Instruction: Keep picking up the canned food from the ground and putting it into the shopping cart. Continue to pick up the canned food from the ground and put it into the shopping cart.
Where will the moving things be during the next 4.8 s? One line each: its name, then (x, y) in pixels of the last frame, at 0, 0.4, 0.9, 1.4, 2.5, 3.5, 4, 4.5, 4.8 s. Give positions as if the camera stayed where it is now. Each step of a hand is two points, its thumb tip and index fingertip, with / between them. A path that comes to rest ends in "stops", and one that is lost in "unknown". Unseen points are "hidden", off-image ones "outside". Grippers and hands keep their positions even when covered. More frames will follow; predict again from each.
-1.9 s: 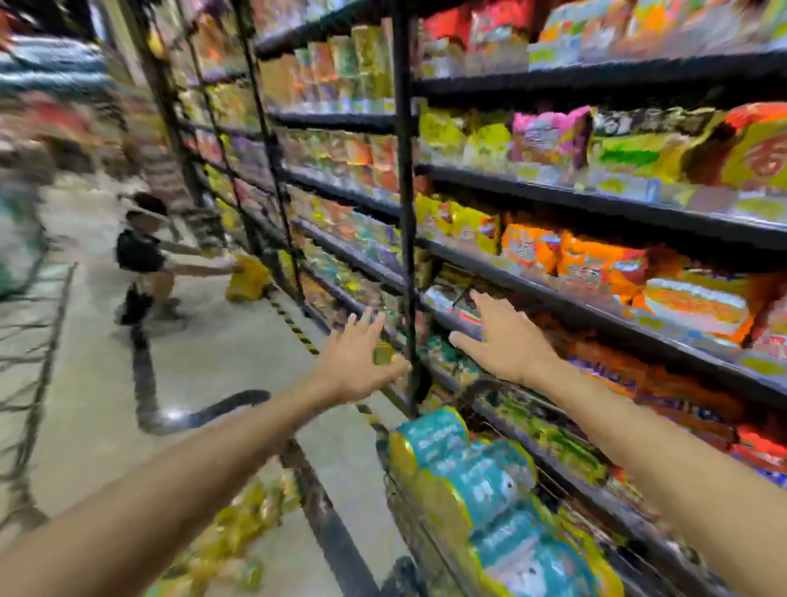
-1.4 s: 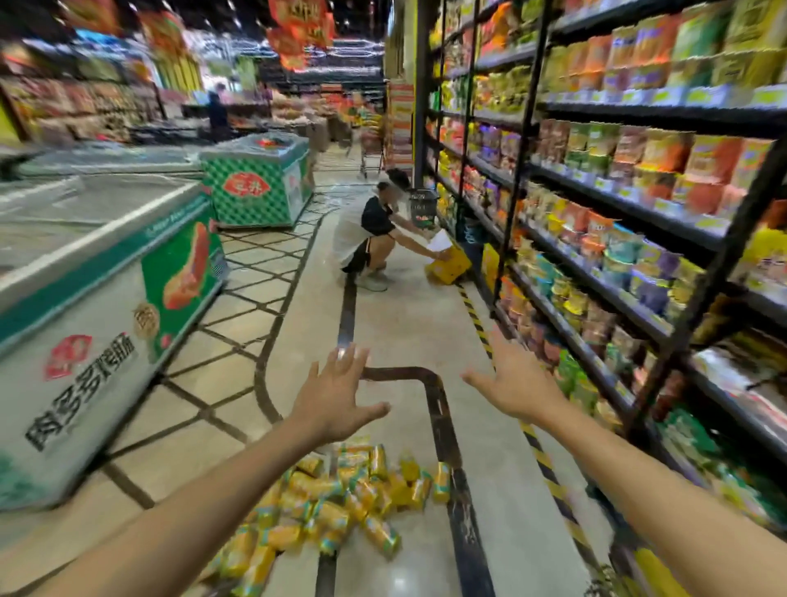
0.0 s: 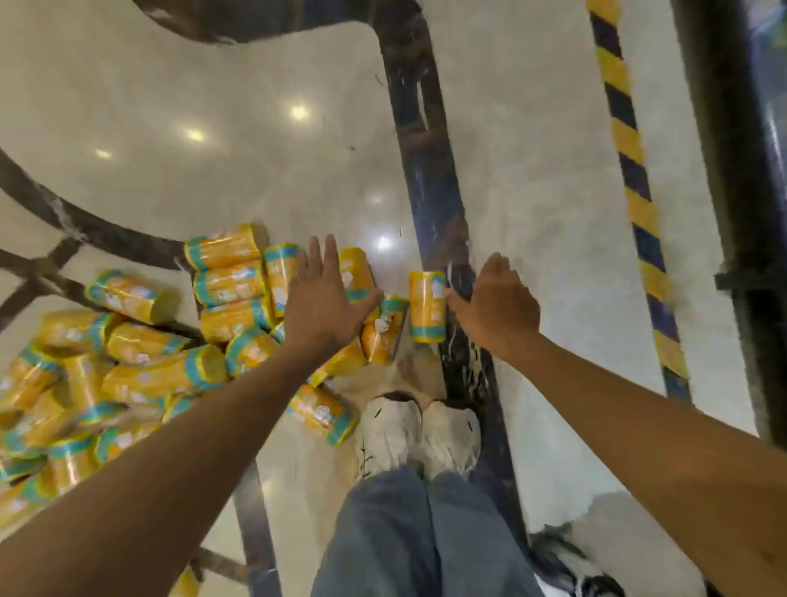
yellow can with teal band: (355, 273) (352, 283) (350, 271) hidden hidden outside outside hidden hidden
yellow can with teal band: (427, 305) (426, 306) (449, 291) hidden hidden hidden hidden hidden hidden
left hand: (377, 283)/(320, 233) (368, 271)/(331, 270) (374, 261)/(332, 255) unknown
right hand: (444, 282)/(493, 250) (409, 296)/(445, 279) (429, 272)/(472, 260) unknown

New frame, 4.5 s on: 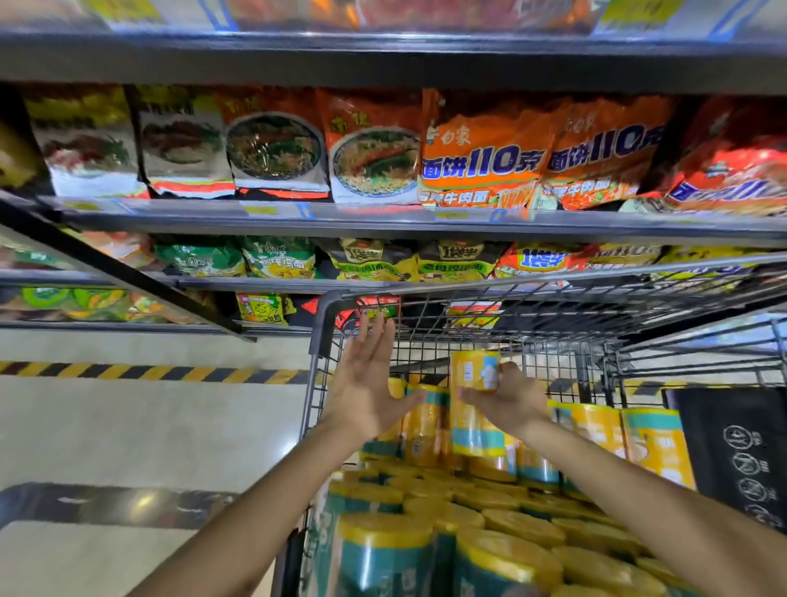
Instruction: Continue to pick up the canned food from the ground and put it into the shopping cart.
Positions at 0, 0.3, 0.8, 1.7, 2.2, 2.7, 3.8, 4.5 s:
yellow can with teal band: (476, 402) (459, 409) (443, 428) hidden hidden hidden hidden hidden
yellow can with teal band: (189, 579) (189, 579) (189, 579) (189, 579) (189, 579) (189, 579) (184, 583) outside
left hand: (428, 379)/(385, 307) (414, 382)/(369, 309) (391, 397)/(355, 323) (177, 526)/(14, 404) unknown
right hand: (455, 382)/(494, 374) (437, 393)/(482, 386) (432, 416)/(457, 425) (315, 466)/(344, 318) outside outside (174, 592)/(175, 551) outside

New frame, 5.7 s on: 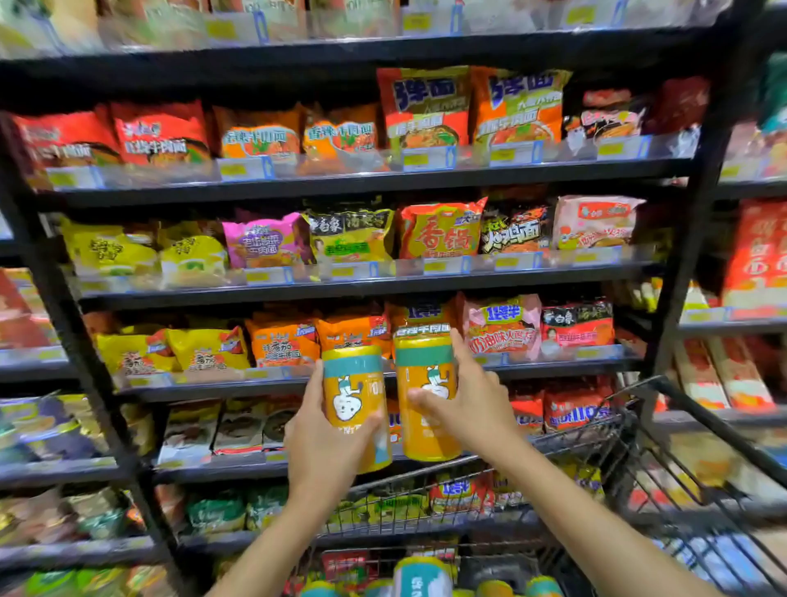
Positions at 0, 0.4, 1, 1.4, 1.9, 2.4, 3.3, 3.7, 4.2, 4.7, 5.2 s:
yellow can with teal band: (357, 406) (435, 435) (438, 535) (443, 569) (441, 578) (427, 570) hidden hidden hidden hidden hidden
yellow can with teal band: (427, 396) (492, 431) (470, 543) (476, 582) (473, 589) (463, 581) hidden hidden hidden hidden hidden
left hand: (394, 416)/(335, 356) (452, 450)/(413, 406) (454, 549)/(429, 536) (463, 589)/(427, 560) outside/(427, 574) (450, 504)/(427, 462) (229, 532)/(157, 484) outside unknown
right hand: (412, 386)/(459, 322) (467, 427)/(501, 385) (463, 548)/(486, 533) (467, 585)/(490, 565) (461, 592)/(490, 565) (467, 507)/(483, 477) (251, 504)/(258, 438) outside outside unknown

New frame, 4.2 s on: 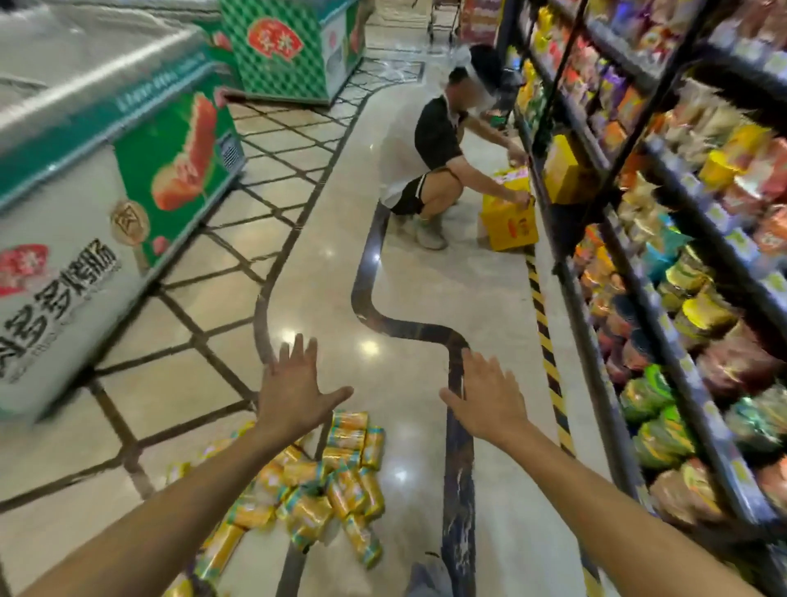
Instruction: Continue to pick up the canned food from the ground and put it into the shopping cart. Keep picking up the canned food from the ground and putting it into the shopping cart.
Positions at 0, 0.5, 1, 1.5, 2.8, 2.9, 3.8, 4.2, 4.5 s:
yellow can with teal band: (347, 438) (347, 438) (347, 438) (347, 438) (314, 409) (285, 394) outside hidden hidden
yellow can with teal band: (350, 420) (350, 420) (350, 420) (350, 420) (328, 374) (303, 360) outside hidden hidden
left hand: (350, 375)/(306, 325) (269, 338)/(216, 315) (267, 358)/(220, 364) (323, 394)/(294, 415) (317, 402)/(290, 420) (296, 384)/(266, 405) outside unknown
right hand: (438, 376)/(463, 338) (330, 321)/(342, 288) (298, 325)/(296, 304) (329, 376)/(324, 363) (321, 380)/(321, 367) (299, 368)/(300, 354) outside unknown

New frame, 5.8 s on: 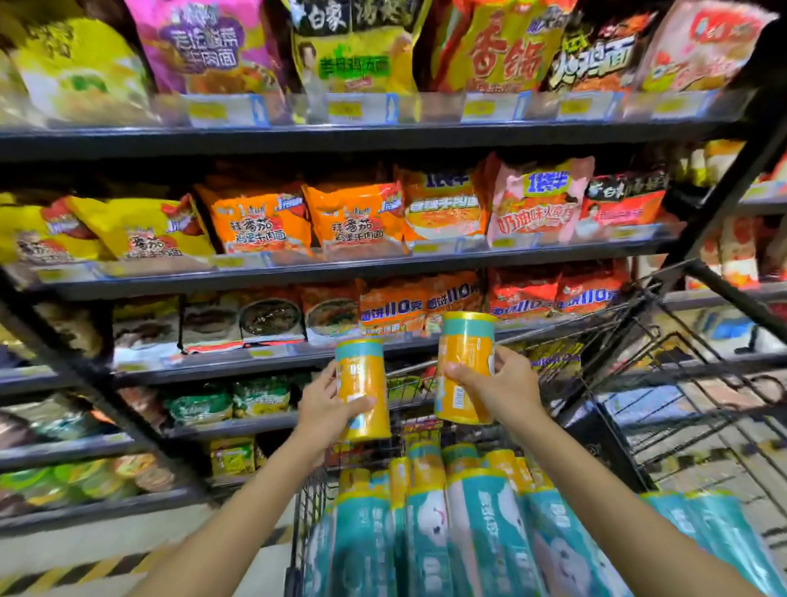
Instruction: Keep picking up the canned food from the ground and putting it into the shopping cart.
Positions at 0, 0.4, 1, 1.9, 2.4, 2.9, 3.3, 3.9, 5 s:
yellow can with teal band: (363, 390) (370, 431) (375, 486) (360, 467) hidden hidden hidden hidden hidden
yellow can with teal band: (466, 367) (459, 358) (456, 400) (372, 409) (338, 474) (334, 478) (340, 471) hidden hidden
left hand: (374, 404)/(344, 363) (371, 444)/(363, 419) (379, 501)/(359, 478) (351, 416)/(304, 366) (302, 450)/(259, 403) (295, 453)/(248, 403) (304, 435)/(252, 378) outside unknown
right hand: (445, 365)/(461, 362) (441, 368)/(454, 368) (445, 413)/(454, 404) (361, 417)/(372, 414) (321, 476)/(342, 482) (320, 492)/(343, 485) (329, 427)/(341, 382) (219, 582)/(191, 474) unknown

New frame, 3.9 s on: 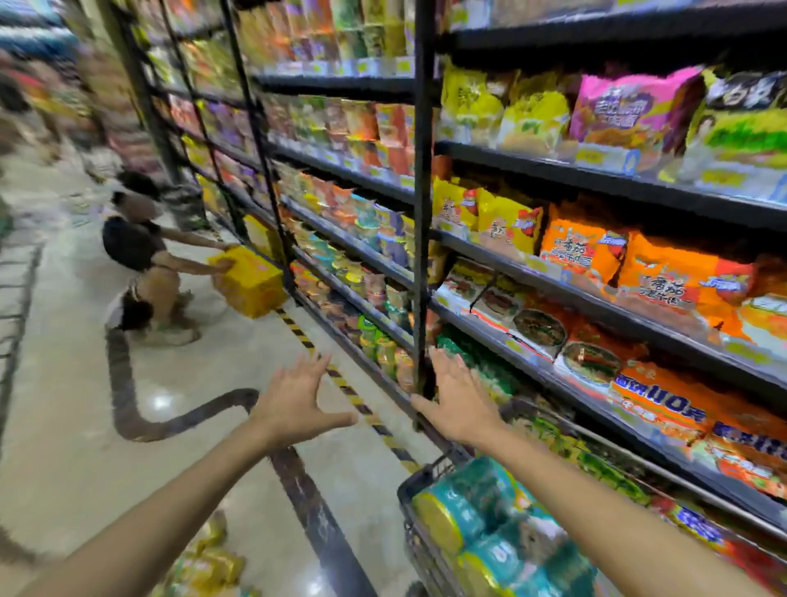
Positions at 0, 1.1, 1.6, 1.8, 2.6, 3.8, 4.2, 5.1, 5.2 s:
yellow can with teal band: hidden hidden (142, 542) (142, 542) (196, 573) outside outside (177, 541) (310, 518)
yellow can with teal band: hidden (205, 524) (205, 524) (205, 524) (209, 531) outside outside outside outside
left hand: (370, 411)/(333, 338) outside (16, 440)/outside (65, 490)/(3, 550) (199, 558)/(173, 595) outside outside (89, 495)/(133, 505) (201, 484)/(273, 492)
right hand: (409, 388)/(432, 339) outside (15, 430)/outside (54, 472)/(20, 476) (212, 522)/(195, 539) outside outside outside (114, 591)/outside

